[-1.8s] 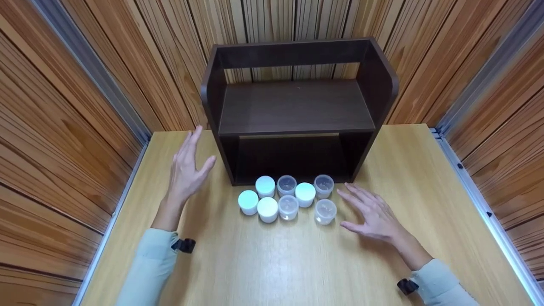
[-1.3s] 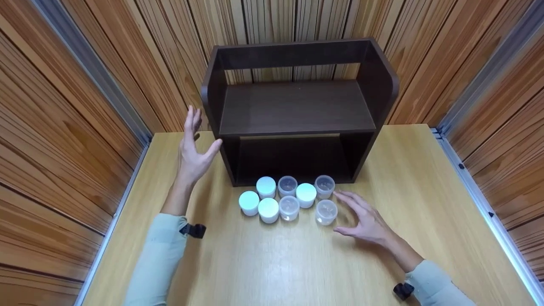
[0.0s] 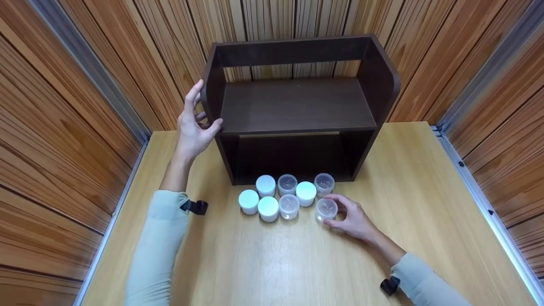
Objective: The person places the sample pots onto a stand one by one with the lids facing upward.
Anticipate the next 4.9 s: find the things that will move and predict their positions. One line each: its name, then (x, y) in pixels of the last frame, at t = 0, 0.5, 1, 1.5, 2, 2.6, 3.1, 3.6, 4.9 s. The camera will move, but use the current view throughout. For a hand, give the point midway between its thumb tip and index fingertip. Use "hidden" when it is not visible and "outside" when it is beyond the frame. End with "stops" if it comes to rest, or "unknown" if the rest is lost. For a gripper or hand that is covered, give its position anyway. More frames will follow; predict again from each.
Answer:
clear plastic sample pot: (326, 210) (327, 210) (328, 199) (329, 184) (328, 164) (320, 140) (301, 123) (283, 104) (251, 79)
right hand: (328, 211) (329, 210) (331, 199) (331, 185) (329, 165) (321, 140) (303, 123) (284, 104) (251, 77)

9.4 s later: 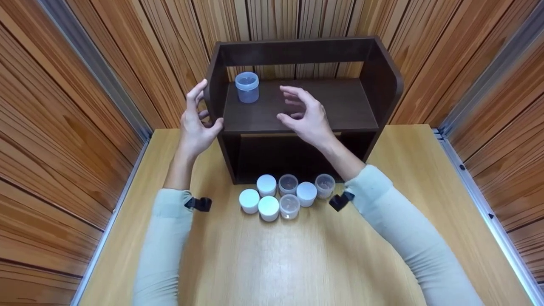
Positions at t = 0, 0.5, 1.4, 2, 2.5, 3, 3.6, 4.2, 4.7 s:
right hand: (284, 102) (291, 119) (310, 157) (329, 181) (336, 189) (334, 191) (333, 189) (330, 187) (326, 186)

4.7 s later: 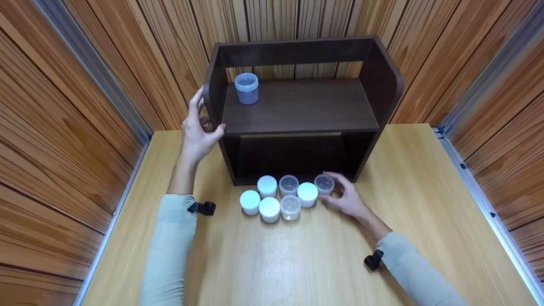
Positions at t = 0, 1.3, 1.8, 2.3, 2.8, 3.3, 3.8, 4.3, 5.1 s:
clear plastic sample pot: (324, 185) (325, 184) (326, 180) (329, 176) (328, 174) (325, 171) (321, 167) (314, 159) (293, 137)
right hand: (327, 186) (328, 188) (327, 184) (331, 179) (330, 178) (327, 176) (325, 172) (317, 163) (296, 139)

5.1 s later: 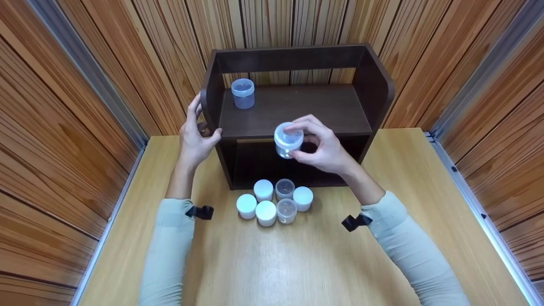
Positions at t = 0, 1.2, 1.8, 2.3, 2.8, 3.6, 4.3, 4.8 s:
clear plastic sample pot: (288, 140) (260, 110) (253, 101) (251, 104) (244, 108) (243, 113) stops
right hand: (292, 142) (262, 111) (255, 101) (254, 103) (247, 108) (246, 112) stops

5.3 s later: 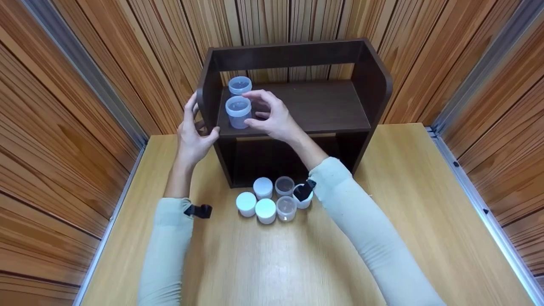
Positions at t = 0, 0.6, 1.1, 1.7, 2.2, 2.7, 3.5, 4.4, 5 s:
right hand: (248, 110) (259, 115) (268, 128) (279, 146) (291, 160) (301, 171) (306, 197) (301, 213) (296, 214)

